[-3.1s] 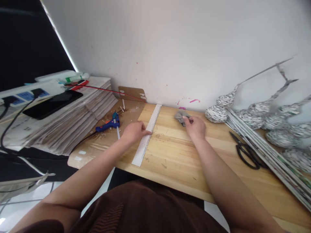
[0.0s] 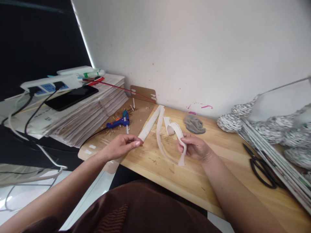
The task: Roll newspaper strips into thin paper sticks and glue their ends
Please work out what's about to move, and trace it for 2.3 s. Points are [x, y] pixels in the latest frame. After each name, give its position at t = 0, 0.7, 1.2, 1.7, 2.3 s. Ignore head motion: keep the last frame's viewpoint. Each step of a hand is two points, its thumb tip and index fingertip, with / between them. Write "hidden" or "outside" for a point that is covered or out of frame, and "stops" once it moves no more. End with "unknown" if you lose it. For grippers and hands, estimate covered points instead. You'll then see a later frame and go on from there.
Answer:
long white newspaper strip: [161, 133] [161, 137] [159, 135] [158, 136] [159, 141]
left hand: [140, 143]/[142, 145] [161, 141]/[166, 146] [165, 150]/[167, 135] [165, 153]/[167, 138] [153, 157]/[167, 141]
right hand: [181, 139]/[181, 143] [177, 159]/[168, 162] [169, 154]/[166, 157] [173, 138]/[162, 140] [171, 137]/[169, 140]

